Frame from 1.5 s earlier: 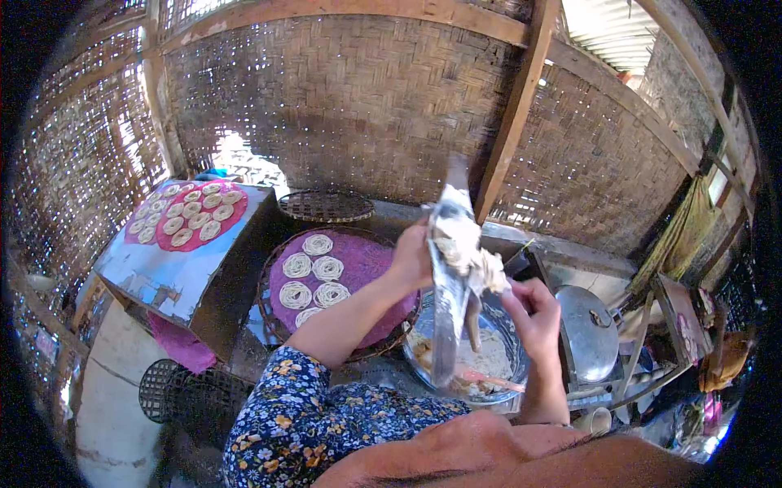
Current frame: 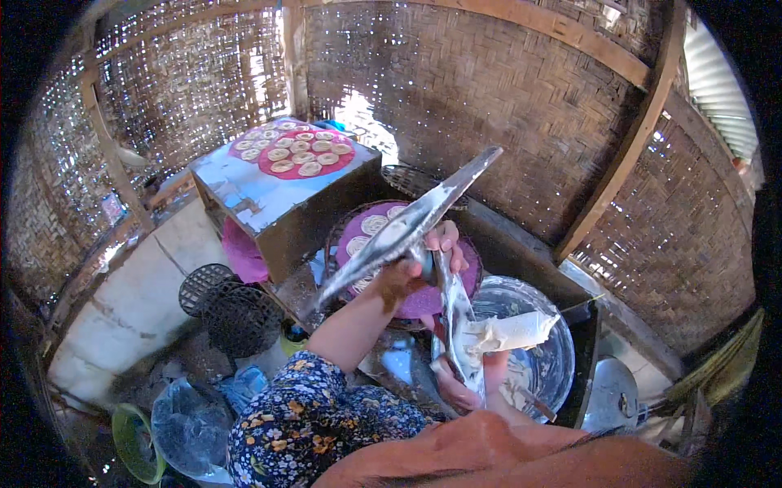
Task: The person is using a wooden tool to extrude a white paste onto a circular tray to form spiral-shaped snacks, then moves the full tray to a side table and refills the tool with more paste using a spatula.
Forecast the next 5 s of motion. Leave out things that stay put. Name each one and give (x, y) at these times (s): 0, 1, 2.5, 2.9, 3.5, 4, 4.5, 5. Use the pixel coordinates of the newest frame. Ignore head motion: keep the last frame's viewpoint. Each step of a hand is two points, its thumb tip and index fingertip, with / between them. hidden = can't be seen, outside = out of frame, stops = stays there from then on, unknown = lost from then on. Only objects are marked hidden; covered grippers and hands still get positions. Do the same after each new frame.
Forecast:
wooden press half with barrel: (409, 227) (407, 269) (424, 252) (418, 253) (418, 260) (432, 291) (478, 273) (491, 277)
wooden press half with plunger: (458, 327) (436, 267) (450, 253) (445, 253) (444, 265) (464, 308) (514, 287) (527, 277)
left hand: (417, 275)/(436, 244) (407, 309)/(421, 270) (390, 156)/(409, 167) (381, 162)/(395, 174) (375, 160)/(391, 176) (444, 279)/(449, 298) (395, 264)/(397, 226) (337, 264)/(324, 233)
right hand: (524, 328)/(450, 330) (403, 326)/(434, 273) (482, 326)/(476, 310) (483, 361)/(477, 345) (478, 374)/(476, 348) (478, 375)/(480, 350) (498, 361)/(497, 339) (506, 346)/(503, 328)

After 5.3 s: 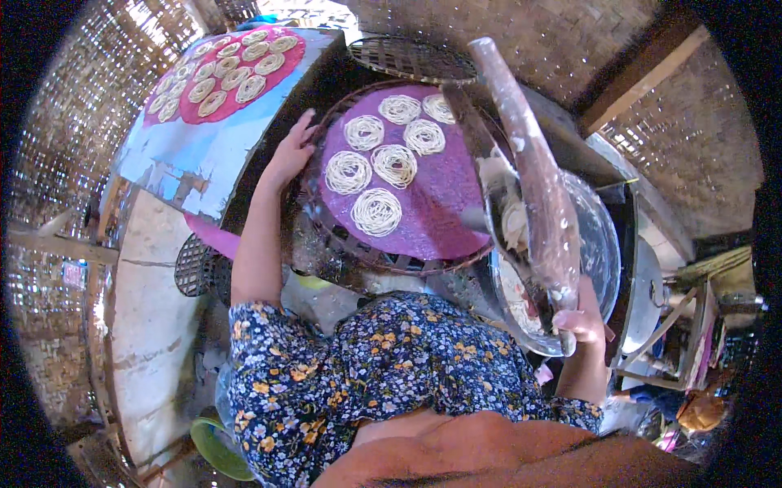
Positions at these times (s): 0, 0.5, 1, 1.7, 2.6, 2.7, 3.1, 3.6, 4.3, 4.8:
wooden press half with barrel: (496, 201) (445, 227) (439, 219) (440, 208) (454, 251) (454, 251) (490, 184) (466, 169) (460, 165) (450, 159)
wooden press half with plunger: (547, 207) (508, 210) (475, 206) (486, 204) (483, 242) (483, 238) (537, 195) (492, 162) (493, 159) (488, 151)
left hand: (310, 148)/(311, 111) (287, 66)/(413, 4) (333, 77)/(396, 48) (286, 68)/(364, 18) (454, 221)/(464, 212) (441, 234)/(452, 221) (439, 201)/(434, 160) (373, 37)/(427, 27) (327, 21)/(398, 3) (302, 9)/outside
right hand: (558, 322)/(538, 274) (557, 314)/(510, 269) (532, 285)/(504, 277) (555, 309)/(542, 271) (540, 322)/(528, 268) (541, 318)/(531, 265) (571, 283)/(545, 259) (535, 202)/(516, 233) (546, 215)/(533, 224) (538, 209)/(533, 184)

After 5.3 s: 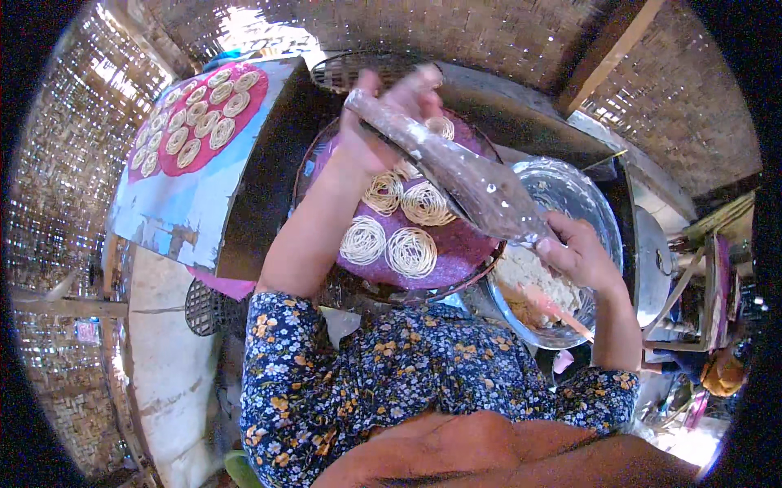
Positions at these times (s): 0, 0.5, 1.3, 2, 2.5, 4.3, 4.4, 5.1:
wooden press half with barrel: (452, 201) (465, 185) (467, 149) (406, 180) (452, 203) (238, 273) (238, 272) (458, 221)
wooden press half with plunger: (477, 189) (495, 173) (494, 138) (639, 291) (607, 296) (389, 273) (392, 277) (401, 288)
paste-covered spatula with brown handle: hidden hidden (600, 306) hidden hidden (552, 293) (551, 294) (577, 250)
left hand: (373, 71)/(436, 77) (452, 177)/(459, 180) (470, 157)/(461, 142) (421, 193)/(417, 176) (480, 236)/(488, 217) (284, 280)/(275, 234) (295, 282)/(284, 240) (469, 244)/(471, 184)
right hand: (537, 248)/(534, 233) (542, 234)/(537, 224) (520, 207)/(505, 220) (661, 261)/(691, 228) (635, 282)/(664, 278) (547, 285)/(549, 286) (544, 285)/(548, 286) (596, 269)/(572, 258)

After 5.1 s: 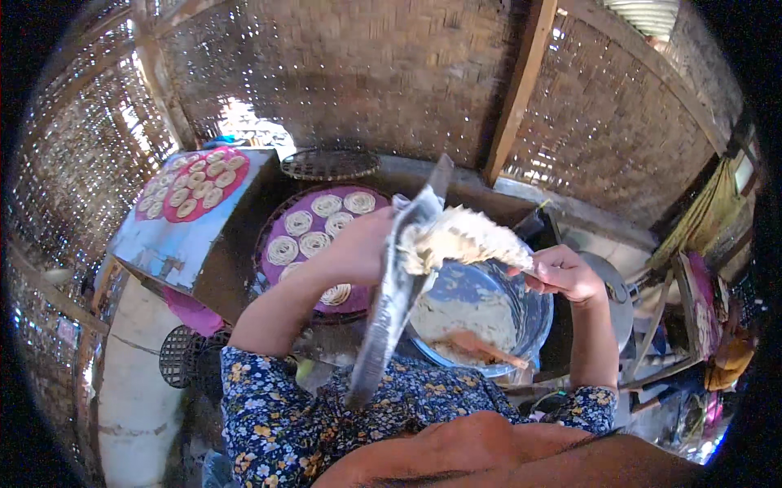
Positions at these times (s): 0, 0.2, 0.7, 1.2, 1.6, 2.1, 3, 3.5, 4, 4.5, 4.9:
wooden press half with barrel: (409, 250) (415, 257) (382, 231) (427, 247) (377, 213) (435, 235) (415, 174) (424, 178) (338, 176) (332, 200) (356, 248)
wooden press half with plunger: (366, 313) (369, 317) (384, 284) (389, 308) (399, 285) (404, 301) (446, 252) (443, 272) (405, 260) (450, 245) (449, 225)
paste-covered spatula with brown handle: (513, 256) (512, 237) (534, 241) (514, 254) (495, 230) (512, 235) (529, 253) (509, 275) (544, 270) hidden hidden
left hand: (419, 265)/(419, 222) (417, 273)/(426, 238) (399, 246)/(401, 224) (423, 255)/(424, 232) (401, 216)/(410, 199) (436, 255)/(437, 221) (438, 196)/(441, 174) (436, 190)/(442, 179) (376, 210)/(377, 172) (369, 240)/(371, 159) (373, 279)/(373, 210)
right hand: (538, 270)/(518, 274) (529, 251)/(524, 233) (550, 253)/(559, 235) (492, 265)/(487, 254) (520, 238)/(531, 224) (513, 241)/(530, 236) (534, 262)/(541, 253) (517, 279)/(525, 267) (547, 292)/(550, 279) (514, 256)/(422, 260) (431, 280)/(457, 180)

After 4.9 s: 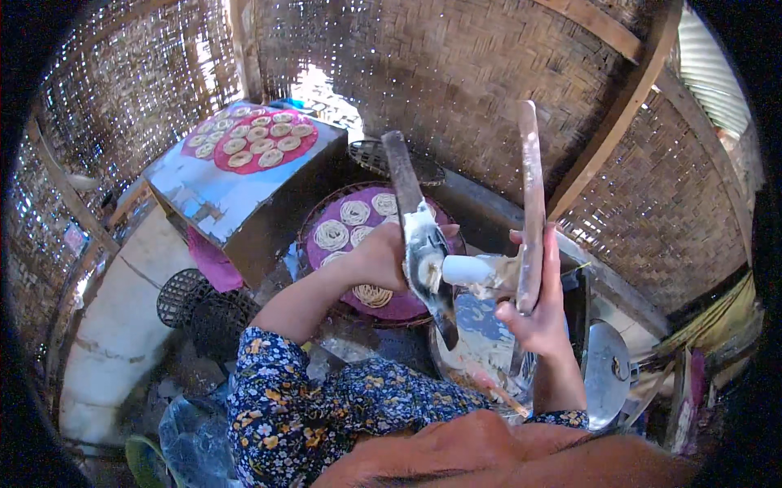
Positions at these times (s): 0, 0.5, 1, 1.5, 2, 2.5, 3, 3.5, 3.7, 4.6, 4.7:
wooden press half with barrel: (426, 259) (424, 268) (353, 293) (286, 314) (415, 289) (433, 281) (414, 280) (401, 273) (400, 259) (419, 293) (422, 285)
wooden press half with plunger: (528, 268) (464, 263) (289, 286) (237, 302) (507, 269) (480, 241) (453, 258) (434, 252) (432, 238) (458, 286) (463, 278)
round woven tray with purple mat: (373, 253) (373, 253) (384, 259) (387, 262) stops
left hand: (433, 294)/(455, 228) (425, 321)/(431, 279) (310, 302)/(314, 262) (283, 310)/(281, 279) (354, 251)/(413, 176) (389, 183)/(403, 136) (332, 178)/(372, 173) (305, 174)/(348, 165) (299, 157)/(337, 143) (412, 293)/(411, 308) (410, 294)/(406, 308)
right hand: (495, 313)/(547, 229) (441, 338)/(464, 274) (473, 275)/(478, 267) (447, 325)/(445, 333) (502, 352)/(472, 325) (511, 331)/(491, 314) (529, 341)/(504, 321) (521, 345)/(493, 315) (521, 344)/(495, 299) (505, 355)/(482, 328) (506, 353)/(484, 326)

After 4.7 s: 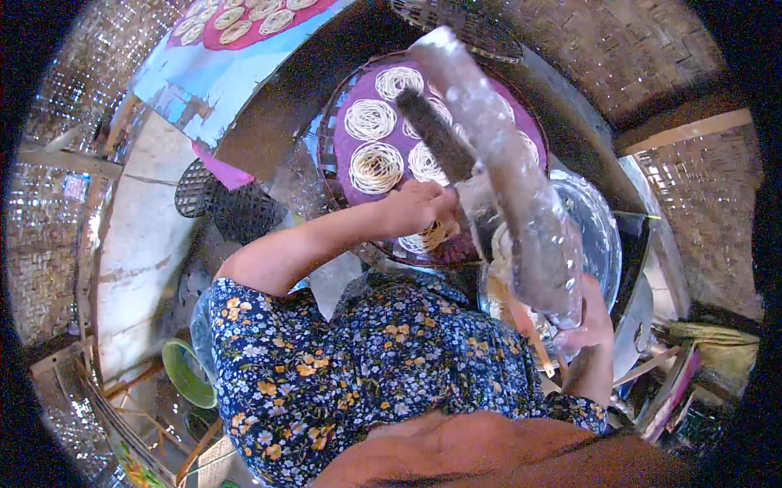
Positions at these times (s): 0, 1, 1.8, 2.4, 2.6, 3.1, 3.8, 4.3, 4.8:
wooden press half with barrel: (479, 207) (502, 181) (522, 205) (522, 217) (504, 217) (550, 185) (541, 181) (548, 180) (556, 179)
wooden press half with plunger: (535, 213) (550, 182) (577, 222) (569, 238) (545, 235) (586, 213) (576, 184) (582, 185) (590, 190)
left hand: (459, 209)/(450, 220) (432, 9)/(489, 28) (394, 14)/(461, 44) (402, 18)/(473, 65) (513, 98)/(545, 149) (496, 195)/(487, 176) (491, 3)/(550, 15) (518, 24)/(546, 10) (514, 14)/outside
right hand: (559, 344)/(543, 284) (573, 260)/(543, 241) (592, 321)/(575, 278) (578, 335)/(567, 288) (574, 330)/(567, 277) (591, 302)/(577, 268) (593, 234)/(563, 251) (600, 243)/(583, 263) (605, 255)/(600, 230)

